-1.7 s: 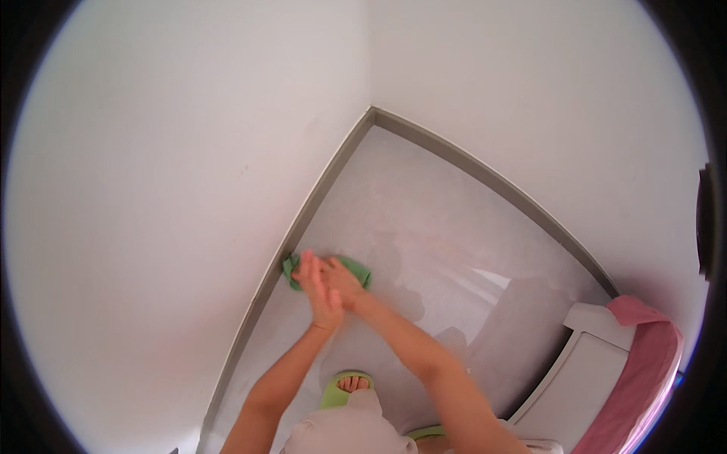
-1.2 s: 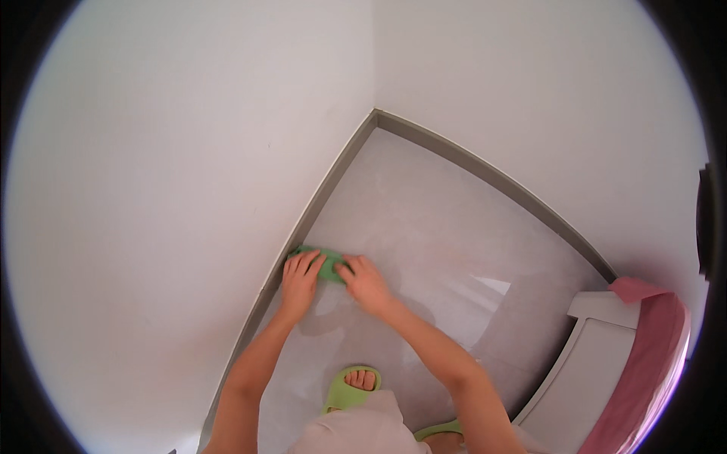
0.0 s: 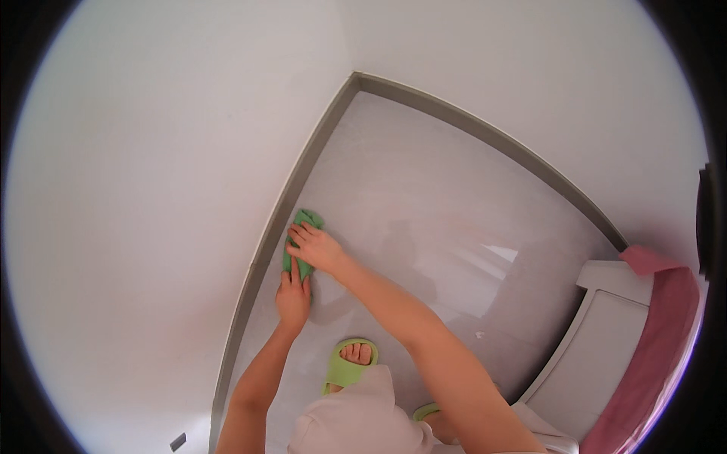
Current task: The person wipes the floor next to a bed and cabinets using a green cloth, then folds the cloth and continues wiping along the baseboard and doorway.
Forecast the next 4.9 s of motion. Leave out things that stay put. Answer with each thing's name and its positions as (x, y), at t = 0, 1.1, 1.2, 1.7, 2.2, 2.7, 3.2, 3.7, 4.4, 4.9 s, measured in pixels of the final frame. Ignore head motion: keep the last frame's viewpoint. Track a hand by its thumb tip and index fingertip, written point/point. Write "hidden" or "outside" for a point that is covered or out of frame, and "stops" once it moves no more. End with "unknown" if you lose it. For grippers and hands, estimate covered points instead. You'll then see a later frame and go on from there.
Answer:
green cloth: (300, 245) (367, 227) (323, 229) (414, 278) (536, 310) (490, 319) (514, 338) (508, 352) (468, 317) (409, 288)
left hand: (308, 279)/(295, 257) (344, 232)/(364, 220) (302, 242)/(316, 223) (412, 314)/(409, 287) (516, 318)/(535, 308) (467, 319)/(490, 320) (503, 334)/(516, 340) (505, 352)/(511, 354) (461, 325)/(475, 320) (393, 294)/(413, 291)
right hand: (303, 250)/(295, 244) (384, 260)/(384, 237) (345, 251)/(338, 231) (426, 273)/(417, 269) (544, 316)/(547, 308) (496, 331)/(501, 324) (510, 349)/(515, 345) (479, 369)/(503, 360) (457, 347)/(475, 329) (394, 322)/(415, 302)

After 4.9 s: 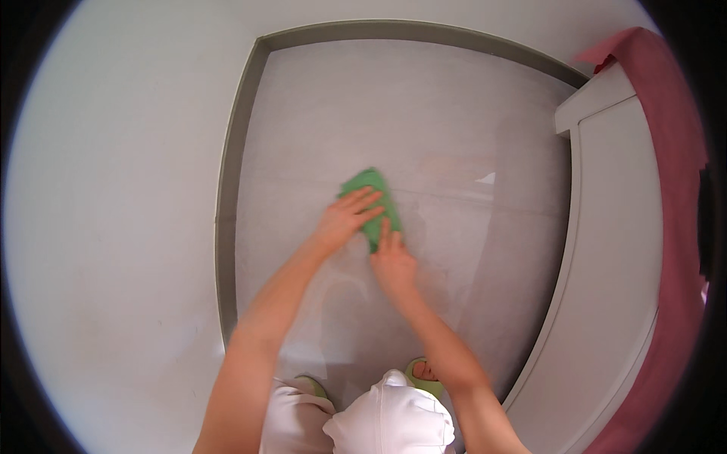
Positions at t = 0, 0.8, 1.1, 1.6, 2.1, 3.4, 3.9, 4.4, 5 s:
green cloth: (375, 208) (286, 189) (281, 232) (277, 341) (276, 281) (369, 337) (332, 226) (317, 344) (288, 266)
left hand: (360, 219)/(379, 209) (279, 201)/(291, 180) (270, 247)/(275, 226) (279, 358)/(274, 342) (269, 300)/(270, 280) (353, 352)/(367, 335) (319, 230)/(335, 219) (310, 362)/(316, 344) (277, 283)/(282, 264)
right hand: (379, 251)/(389, 220) (317, 207)/(299, 183) (309, 249)/(287, 231) (295, 338)/(278, 335) (300, 284)/(277, 275) (391, 342)/(384, 335) (359, 245)/(348, 221) (337, 345)/(311, 339) (306, 264)/(284, 257)

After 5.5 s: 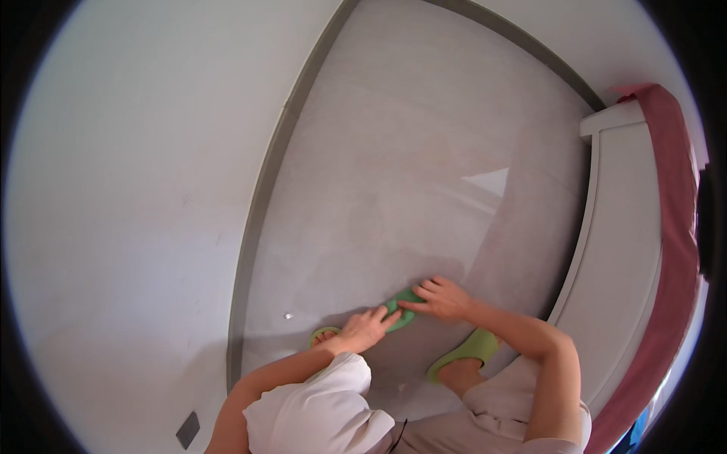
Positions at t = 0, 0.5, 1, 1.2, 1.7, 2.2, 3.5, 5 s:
green cloth: (401, 308) (418, 159) (434, 317) (439, 308) (516, 235) (446, 331) (490, 299) (502, 191)
left hand: (380, 332)/(399, 310) (417, 198)/(418, 166) (403, 330)/(434, 320) (404, 323)/(432, 313) (492, 259)/(513, 241) (413, 335)/(433, 333) (463, 308)/(487, 304) (496, 176)/(516, 181)
right hand: (423, 301)/(398, 301) (420, 151)/(409, 134) (447, 325)/(452, 303) (451, 313)/(456, 291) (524, 239)/(535, 226) (438, 340)/(459, 327) (481, 302)/(501, 295) (492, 216)/(514, 204)

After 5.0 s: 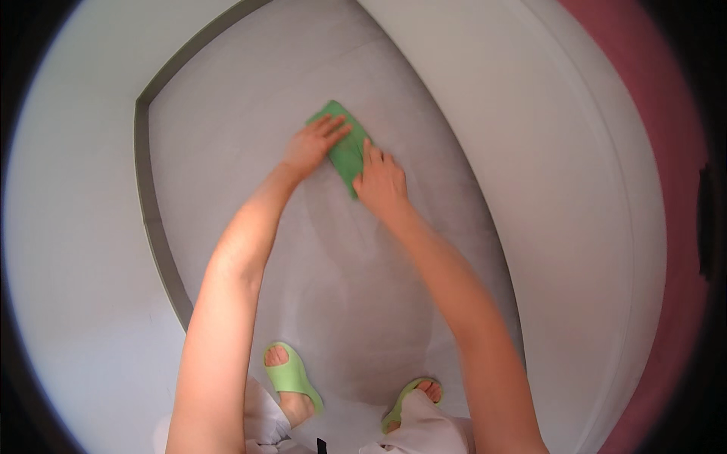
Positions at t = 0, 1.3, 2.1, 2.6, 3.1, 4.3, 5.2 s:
green cloth: (345, 148) (292, 177) (293, 286) (230, 314) (297, 413) (308, 416) (339, 368)
left hand: (327, 143)/(349, 125) (290, 181)/(290, 161) (314, 290)/(300, 270) (239, 320)/(227, 305) (300, 419)/(285, 411) (314, 423)/(304, 415) (333, 377)/(331, 366)
right hand: (362, 174)/(372, 142) (314, 211)/(312, 172) (338, 305)/(316, 278) (259, 324)/(237, 302) (324, 418)/(297, 411) (326, 415)/(302, 410) (355, 364)/(330, 364)

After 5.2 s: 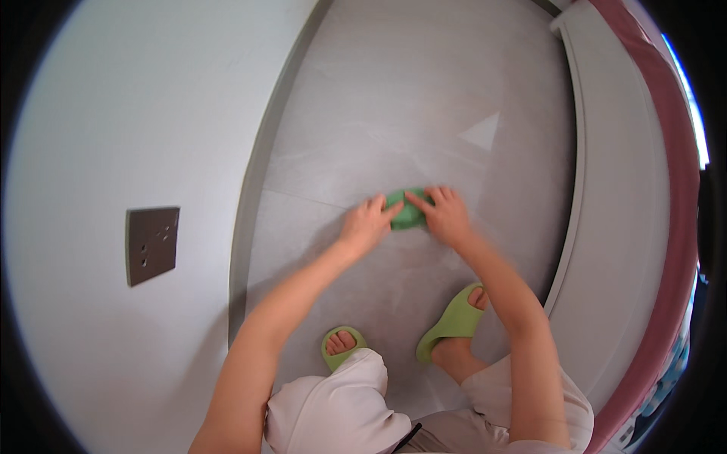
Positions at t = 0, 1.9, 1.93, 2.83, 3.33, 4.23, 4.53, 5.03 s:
green cloth: (408, 209) (525, 260) (520, 269) (504, 314) (458, 395) (453, 381) (456, 387) (464, 348)
left hand: (382, 222)/(400, 203) (513, 267)/(519, 263) (508, 274)/(515, 270) (489, 318)/(504, 314) (450, 387)/(458, 391) (450, 380)/(457, 383) (448, 392)/(456, 394) (463, 344)/(467, 351)
right hand: (428, 211)/(410, 196) (522, 265)/(528, 261) (517, 274)/(524, 270) (496, 310)/(511, 303) (448, 398)/(463, 394) (430, 394)/(446, 392) (429, 403)/(446, 400) (439, 359)/(460, 358)

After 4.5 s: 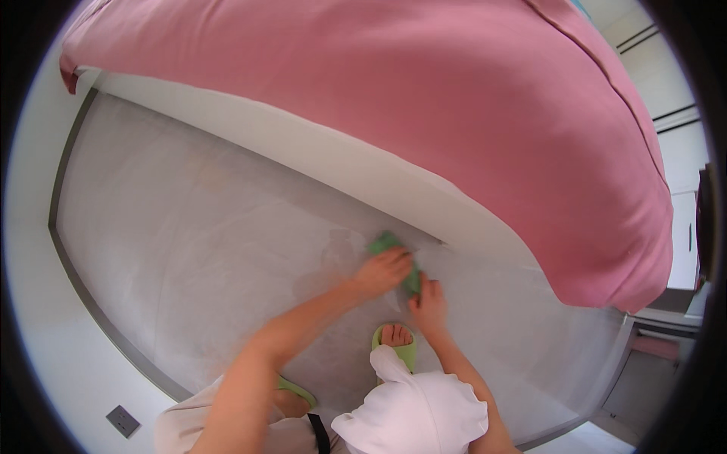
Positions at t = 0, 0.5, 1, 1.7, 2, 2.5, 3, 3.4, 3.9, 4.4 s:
green cloth: (400, 261) (344, 242) (224, 231) (413, 281) (279, 242) (222, 283) (277, 299) (238, 313) (259, 389) (259, 394)
left hand: (395, 276)/(406, 265) (335, 245)/(347, 240) (214, 248)/(216, 228) (401, 281)/(410, 274) (266, 245)/(276, 234) (227, 302)/(216, 284) (276, 305)/(270, 292) (239, 320)/(234, 306) (265, 401)/(251, 393) (269, 403)/(254, 398)
right hand: (414, 298)/(420, 275) (346, 277)/(358, 249) (245, 233)/(227, 224) (420, 310)/(423, 282) (294, 274)/(290, 244) (248, 279)/(226, 272) (311, 301)/(286, 291) (266, 320)/(245, 309) (268, 378)/(252, 384) (272, 382)/(254, 389)

